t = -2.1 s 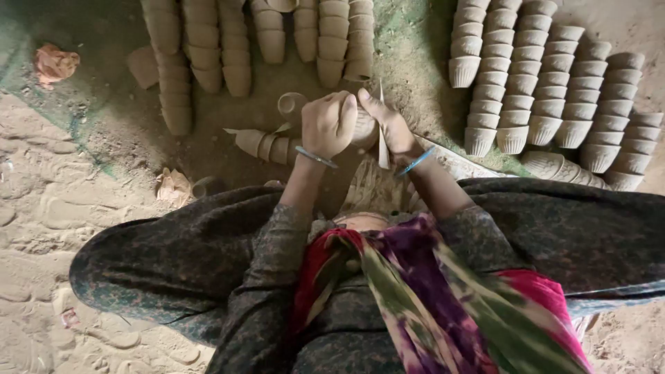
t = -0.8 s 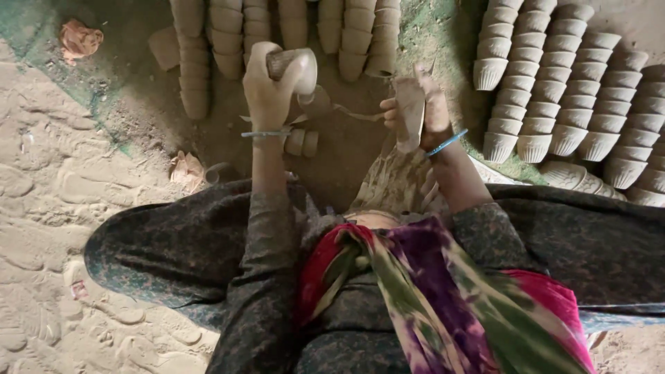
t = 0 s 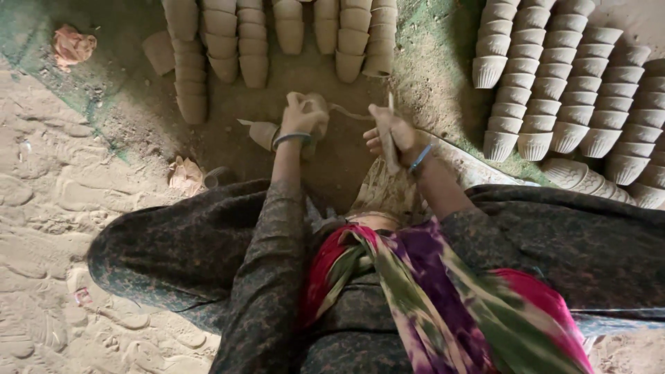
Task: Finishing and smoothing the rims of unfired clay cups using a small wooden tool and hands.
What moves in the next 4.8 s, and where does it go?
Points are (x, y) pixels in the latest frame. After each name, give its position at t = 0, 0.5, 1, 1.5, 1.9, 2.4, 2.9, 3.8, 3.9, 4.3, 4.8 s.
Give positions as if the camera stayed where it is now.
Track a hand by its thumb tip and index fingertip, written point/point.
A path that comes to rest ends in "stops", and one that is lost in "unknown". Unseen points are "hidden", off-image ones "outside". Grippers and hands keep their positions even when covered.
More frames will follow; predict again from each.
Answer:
flat wooden smoothing tool: (389, 135) (370, 140) (369, 126) (436, 112) (457, 117) (466, 107) (461, 122) (482, 121) (470, 120) (406, 134) (425, 127)
unfired clay cup: (313, 106) (312, 107) (355, 88) (440, 70) (469, 88) (480, 73) (473, 84) stops
short stack of clay cups: (316, 127) (327, 134) (383, 113) (451, 88) (467, 106) (483, 88) (478, 96) (466, 111) stops
left hand: (320, 113)/(301, 97) (337, 128)/(293, 95) (372, 116)/(346, 74) (404, 111)/(398, 71) (369, 103)/(366, 89) (361, 110)/(360, 101) (365, 105)/(365, 96) (365, 105)/(365, 101) (365, 103)/(364, 97) (320, 89)/(322, 83) (272, 91)/(275, 87)
right hand: (375, 107)/(378, 112) (348, 134)/(359, 127) (367, 140)/(371, 103) (415, 116)/(439, 88) (437, 125)/(472, 118) (452, 115)/(493, 100) (444, 128)/(492, 114) (461, 115)/(456, 125) (449, 119)/(451, 126) (399, 147)/(423, 121) (411, 139)/(439, 119)

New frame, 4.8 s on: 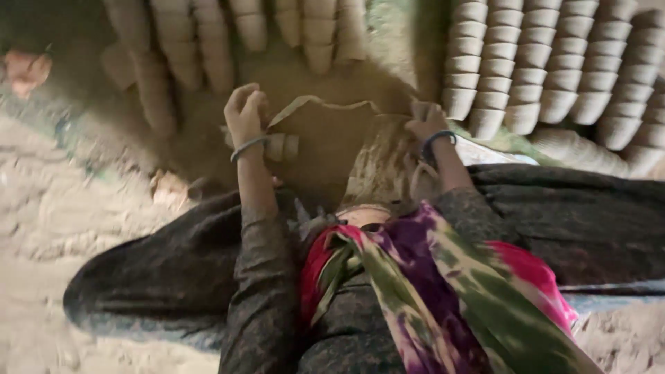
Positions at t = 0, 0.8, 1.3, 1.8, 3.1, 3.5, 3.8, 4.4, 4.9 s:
flat wooden smoothing tool: (420, 111) (337, 170) (324, 126) (316, 139) (392, 115) (399, 114) (397, 126) hidden hidden
unfired clay cup: (290, 148) (316, 143) (330, 90) (318, 99) (372, 84) (386, 104) (382, 102) (375, 100) (371, 107)
unfired clay cup: (274, 146) (300, 141) (315, 100) hidden (343, 86) (362, 106) (365, 119) hidden hidden
unfired clay cup: (273, 139) (284, 140) (304, 109) hidden (334, 100) (349, 117) (347, 127) (336, 141) (335, 177)
unfired clay cup: (255, 136) (267, 138) (296, 118) hidden hidden (321, 105) (321, 105) (321, 105) (328, 109)
left hand: (256, 91)/(258, 87) (268, 127)/(241, 132) (300, 112)/(299, 103) (309, 111)/(301, 89) (358, 111)/(331, 72) (372, 134)/(353, 107) (369, 139)/(358, 99) (353, 149)/(337, 117) (335, 132)/(309, 99)
right hand: (406, 125)/(434, 101) (321, 157)/(310, 142) (317, 147)/(313, 103) (311, 161)/(307, 118) (368, 101)/(352, 89) (380, 87)/(375, 89) (369, 103)/(369, 96) (366, 116)/(389, 76) (354, 122)/(374, 83)

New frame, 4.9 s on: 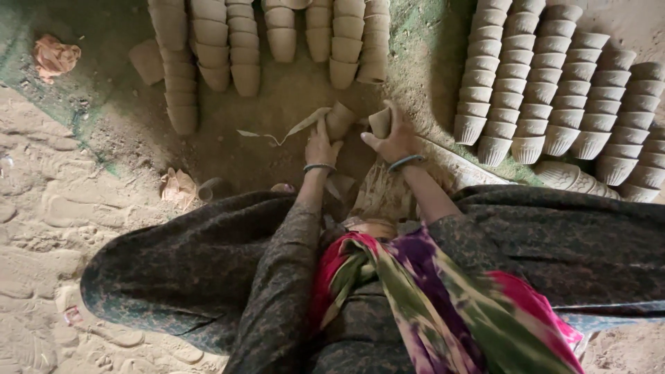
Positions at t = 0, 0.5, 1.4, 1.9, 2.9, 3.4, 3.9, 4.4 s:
flat wooden smoothing tool: hidden (370, 142) (367, 131) (345, 138) (412, 124) (434, 119) (435, 121) (444, 121)
unfired clay cup: (380, 123) (352, 126) (343, 130) (333, 132) (393, 104) (410, 103) (412, 104) (420, 99)
unfired clay cup: hidden hidden hidden (382, 132) (382, 132) (382, 132) (316, 116) (310, 119)
unfired clay cup: (341, 185) (341, 185) (341, 185) (341, 185) (349, 175) (373, 162) (285, 107) (267, 98)
unfired clay cup: (339, 121) (332, 133) (323, 134) (317, 138) (288, 144) stops
left hand: (342, 143)/(319, 110) (334, 138)/(331, 122) (310, 113)/(318, 119) (311, 121)/(317, 117) (359, 173)/(351, 157) (365, 155)/(370, 143) (305, 119)/(293, 109) (354, 134)/(364, 103)
right hand: (364, 135)/(386, 99) (371, 122)/(352, 123) (347, 123)/(357, 119) (333, 153)/(338, 112) (406, 100)/(409, 98) (424, 100)/(431, 100) (423, 104)/(428, 102) (434, 98)/(438, 93)

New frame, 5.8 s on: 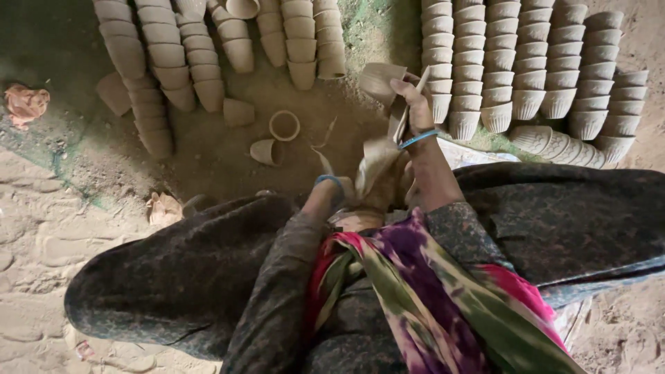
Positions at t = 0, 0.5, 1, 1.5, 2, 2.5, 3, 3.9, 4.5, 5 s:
flat wooden smoothing tool: (408, 109) (332, 125) (337, 131) (324, 134) (340, 113) (354, 132) (357, 96) (349, 105) (365, 107) (380, 112)
unfired clay cup: (381, 83) (312, 114) (328, 120) (313, 123) (316, 114) (329, 119) (345, 130) (340, 134) (316, 106) (324, 130)
dusty woven sack: (376, 171) (354, 190) stops
left hand: (349, 173)/(346, 173) (285, 96)/(305, 91) (323, 104)/(339, 114) (338, 127)/(323, 101) (305, 95)/(310, 100) (311, 100)/(312, 106) (332, 110)/(337, 110) (334, 114)/(341, 118) (309, 100)/(298, 93) (309, 130)/(302, 99)
right hand: (396, 81)/(394, 73) (315, 138)/(327, 88) (321, 150)/(331, 94) (311, 131)/(325, 91) (317, 108)/(322, 85) (332, 89)/(310, 102) (334, 74)/(341, 65) (322, 97)/(325, 71) (357, 84)/(346, 68) (366, 79)/(366, 66)

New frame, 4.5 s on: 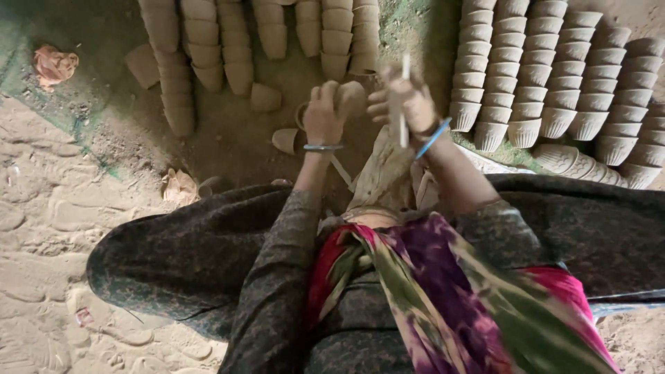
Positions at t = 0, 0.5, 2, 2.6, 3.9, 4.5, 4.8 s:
flat wooden smoothing tool: (401, 104) (418, 111) (376, 110) (400, 115) (387, 109) (396, 131) (406, 112)
unfired clay cup: (302, 115) (302, 115) (359, 107) (385, 113) (367, 106) (365, 116) (350, 103)
left hand: (344, 91)/(333, 84) (336, 122)/(334, 90) (362, 89)/(374, 94) (366, 86)/(372, 99) (353, 84)/(354, 96) (352, 87)/(353, 101) (332, 79)/(345, 87)
right hand: (399, 79)/(386, 63) (411, 75)/(408, 63) (350, 116)/(373, 61) (415, 67)/(365, 84) (375, 105)/(369, 97) (378, 80)/(348, 118) (406, 63)/(381, 96)

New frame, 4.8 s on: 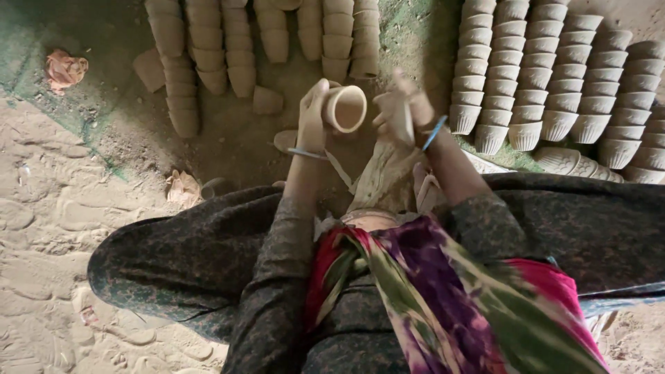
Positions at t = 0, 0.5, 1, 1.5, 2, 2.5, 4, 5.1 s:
flat wooden smoothing tool: (402, 116) (415, 107) (415, 112) (417, 110) (400, 110) (372, 115) (402, 104) (383, 120)
unfired clay cup: (344, 109) (344, 123) (346, 126) (351, 105) (351, 105) hidden hidden hidden
unfired clay cup: (286, 141) (286, 141) (286, 141) (286, 141) (293, 148) (345, 113) (357, 88) (343, 82)
left hand: (327, 85)/(341, 92) (357, 132)/(353, 108) (358, 138)/(339, 112) (333, 121)/(332, 96) (308, 160)/(303, 131) (333, 93)/(355, 95) (328, 74)/(349, 66) (319, 73)/(334, 72)
right hand: (401, 69)/(377, 100) (416, 68)/(394, 84) (415, 78)/(396, 89) (418, 79)/(400, 84) (399, 76)/(381, 84) (349, 144)/(390, 70) (385, 85)/(388, 68) (327, 151)/(326, 104)

